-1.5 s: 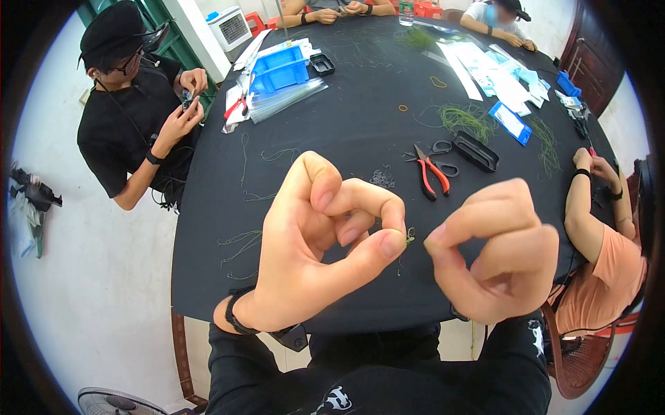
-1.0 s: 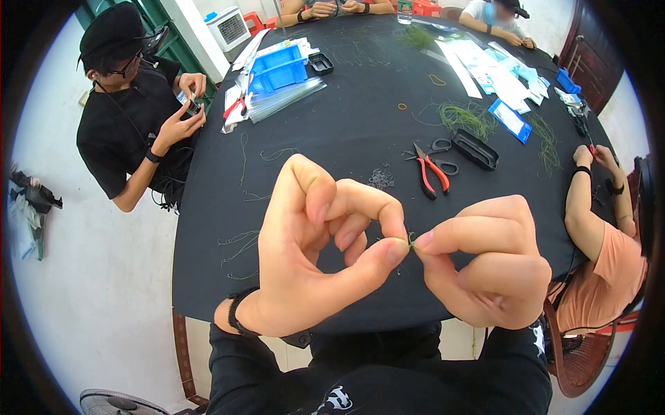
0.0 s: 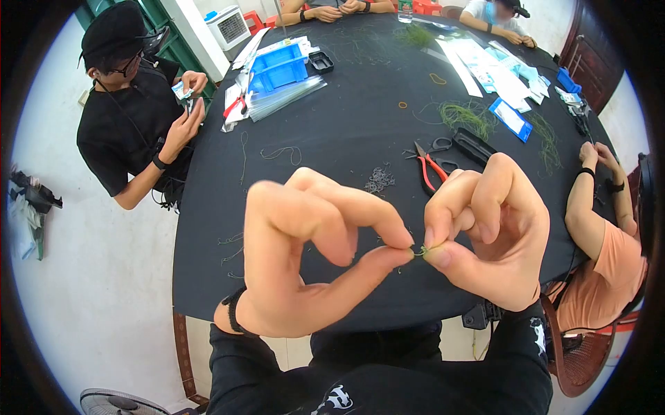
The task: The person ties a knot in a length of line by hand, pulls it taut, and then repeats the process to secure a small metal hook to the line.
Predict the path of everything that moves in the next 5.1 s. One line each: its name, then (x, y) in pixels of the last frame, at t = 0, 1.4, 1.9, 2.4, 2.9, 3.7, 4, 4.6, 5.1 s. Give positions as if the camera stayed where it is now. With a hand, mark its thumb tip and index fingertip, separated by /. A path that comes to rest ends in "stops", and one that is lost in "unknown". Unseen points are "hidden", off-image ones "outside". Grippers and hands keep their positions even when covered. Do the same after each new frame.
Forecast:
green fishing line with small hook: (421, 252) (413, 247) (417, 263) (420, 273) (417, 277) (417, 277) (418, 276) (418, 274) (419, 270)
left hand: (395, 253)/(336, 239) (389, 241)/(363, 260) (386, 243)/(348, 270) (402, 256)/(352, 273) (405, 258)/(347, 281) (407, 256)/(356, 281) (408, 261)/(353, 285) (400, 257)/(347, 281) (396, 255)/(350, 282)
right hand: (431, 255)/(490, 225) (428, 248)/(479, 249) (427, 259)/(478, 227) (432, 267)/(477, 275) (427, 273)/(471, 279) (429, 257)/(456, 287) (441, 258)/(465, 282) (433, 252)/(467, 278) (439, 258)/(468, 268)

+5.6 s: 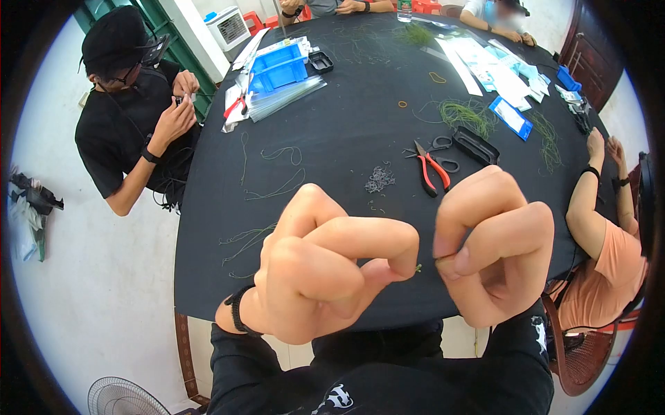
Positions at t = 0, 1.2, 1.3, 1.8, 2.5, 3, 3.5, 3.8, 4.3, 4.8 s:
green fishing line with small hook: (419, 268) (424, 260) (422, 262) (423, 261) (410, 255) (415, 258) (412, 241) (416, 246) (386, 246) (393, 232)
left hand: (401, 253)/(350, 280) (403, 250)/(360, 274) (402, 251)/(358, 276) (404, 252)/(354, 279) (388, 248)/(350, 260) (411, 270)/(347, 209) (396, 238)/(346, 215) (398, 243)/(357, 218) (372, 236)/(299, 217) (380, 227)/(320, 211)
right hand: (445, 246)/(461, 263) (434, 250)/(468, 246) (450, 247)/(488, 233) (434, 253)/(460, 221) (433, 255)/(432, 247) (435, 244)/(432, 242) (425, 296)/(428, 299) unknown

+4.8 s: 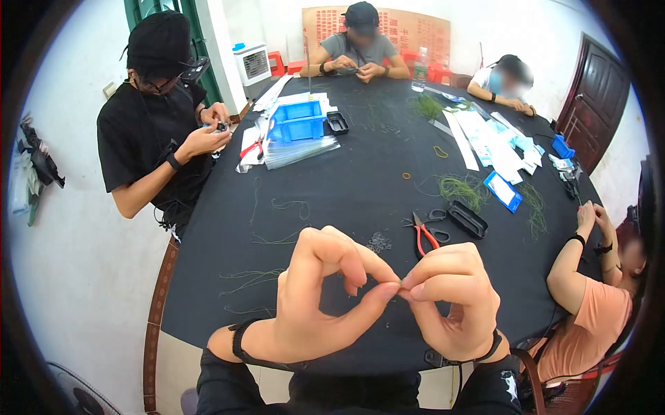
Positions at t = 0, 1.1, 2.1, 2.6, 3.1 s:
left hand: (391, 283)/(356, 267) (401, 292)/(372, 265) (394, 286)/(356, 258) (398, 299)/(359, 269) (401, 294)/(353, 270)
right hand: (402, 293)/(412, 289) (409, 289)/(435, 288) (411, 291)/(439, 297) (417, 292)/(453, 292) (411, 292)/(445, 301)

